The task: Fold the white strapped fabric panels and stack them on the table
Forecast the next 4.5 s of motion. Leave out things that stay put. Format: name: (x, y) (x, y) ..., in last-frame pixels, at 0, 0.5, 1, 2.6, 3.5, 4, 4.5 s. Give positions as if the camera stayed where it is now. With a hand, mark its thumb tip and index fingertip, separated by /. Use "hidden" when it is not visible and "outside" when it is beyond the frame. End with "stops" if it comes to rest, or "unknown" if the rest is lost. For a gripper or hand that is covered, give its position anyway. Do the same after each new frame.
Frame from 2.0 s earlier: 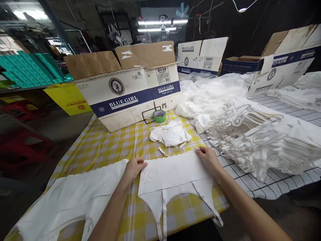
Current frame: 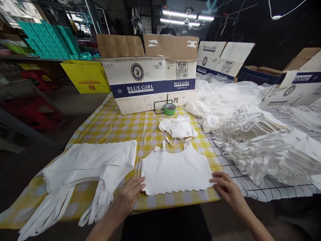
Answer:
white strapped fabric panel: (176, 172) (114, 237) (48, 209) hidden (67, 182) stops
white strapped fabric panel: (179, 128) (179, 128) (179, 128) (176, 127) (198, 142) (182, 138) (171, 182)
right hand: (216, 184)/(210, 182) (216, 214)/(207, 215) (111, 182)/(115, 187) (177, 137)/(172, 129) (217, 74)/(216, 90) (207, 128)/(197, 123) (171, 177)/(166, 179)

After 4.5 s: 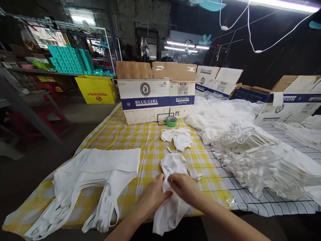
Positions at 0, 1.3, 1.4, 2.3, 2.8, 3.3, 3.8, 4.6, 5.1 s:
white strapped fabric panel: (173, 191) (175, 168) (175, 171) outside (217, 207) (244, 185) (211, 202) (200, 229) (230, 228)
left hand: (170, 192)/(167, 183) (176, 146)/(176, 142) (170, 153)/(171, 152) (180, 213)/(181, 206) (140, 168)/(139, 171) (145, 150)/(147, 152) (197, 148)/(192, 154) (188, 142)/(183, 146) (125, 160)/(129, 158)
right hand: (173, 183)/(169, 185) (191, 157)/(184, 153) (197, 152)/(193, 150) (318, 151)/(293, 148) (264, 156)/(265, 161) unknown

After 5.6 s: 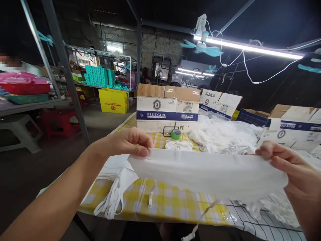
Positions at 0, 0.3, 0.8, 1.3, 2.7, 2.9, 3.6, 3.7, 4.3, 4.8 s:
white strapped fabric panel: (208, 174) (192, 168) (172, 172) (175, 171) (202, 206) (219, 198) (205, 181) (199, 182) (181, 187) (178, 180)
left hand: (150, 153)/(148, 156) (159, 153)/(157, 156) (145, 173)/(152, 170) (157, 177)/(156, 179) (195, 172)/(194, 170) (190, 165)/(191, 163) (146, 159)/(148, 156) unknown
right hand: (269, 155)/(266, 153) (223, 143)/(220, 142) (199, 180)/(198, 180) (177, 195)/(175, 200) unknown

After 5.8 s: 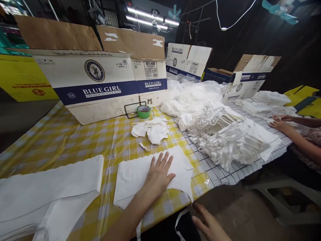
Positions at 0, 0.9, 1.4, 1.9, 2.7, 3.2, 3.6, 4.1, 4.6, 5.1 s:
white strapped fabric panel: (150, 177) (152, 177) (154, 178) (162, 189) (158, 184) (155, 178) (154, 175) stops
left hand: (172, 173)/(173, 157) (193, 177)/(193, 162) (190, 174)/(194, 164) outside (214, 213)/(218, 225) (174, 180)/(173, 180) (172, 177)/(171, 180) (173, 172)/(174, 174) stops

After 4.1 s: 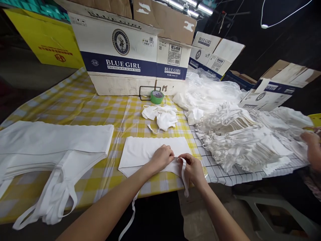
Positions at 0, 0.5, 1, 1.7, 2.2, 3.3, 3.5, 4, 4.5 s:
white strapped fabric panel: (155, 155) (156, 154) (155, 155) (155, 155) (157, 156) (159, 159) (157, 163) (155, 164) (155, 162)
left hand: (174, 157)/(175, 159) (174, 157)/(174, 158) (174, 157)/(174, 159) (174, 157)/(173, 160) (170, 170)/(176, 162) unknown
right hand: (182, 160)/(179, 158) (183, 156)/(176, 156) (183, 156)/(177, 156) (178, 157)/(175, 157) (201, 193)/(196, 184) outside outside outside/(209, 234) (220, 198)/(214, 207)

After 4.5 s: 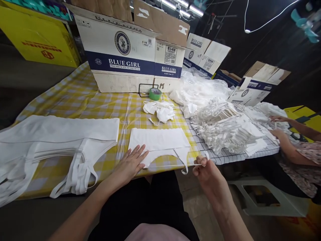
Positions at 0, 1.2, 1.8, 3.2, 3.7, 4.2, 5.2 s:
left hand: (143, 163)/(149, 151) (155, 158)/(155, 160) (149, 147)/(149, 150) (144, 157)/(149, 150) (134, 134)/(131, 133) (135, 133)/(130, 135) (142, 129)/(133, 129)
right hand: (209, 159)/(205, 164) (159, 159)/(156, 160) (157, 146)/(156, 149) (158, 175)/(157, 168) (180, 154)/(179, 151) (180, 130)/(182, 132) (183, 130)/(188, 131)

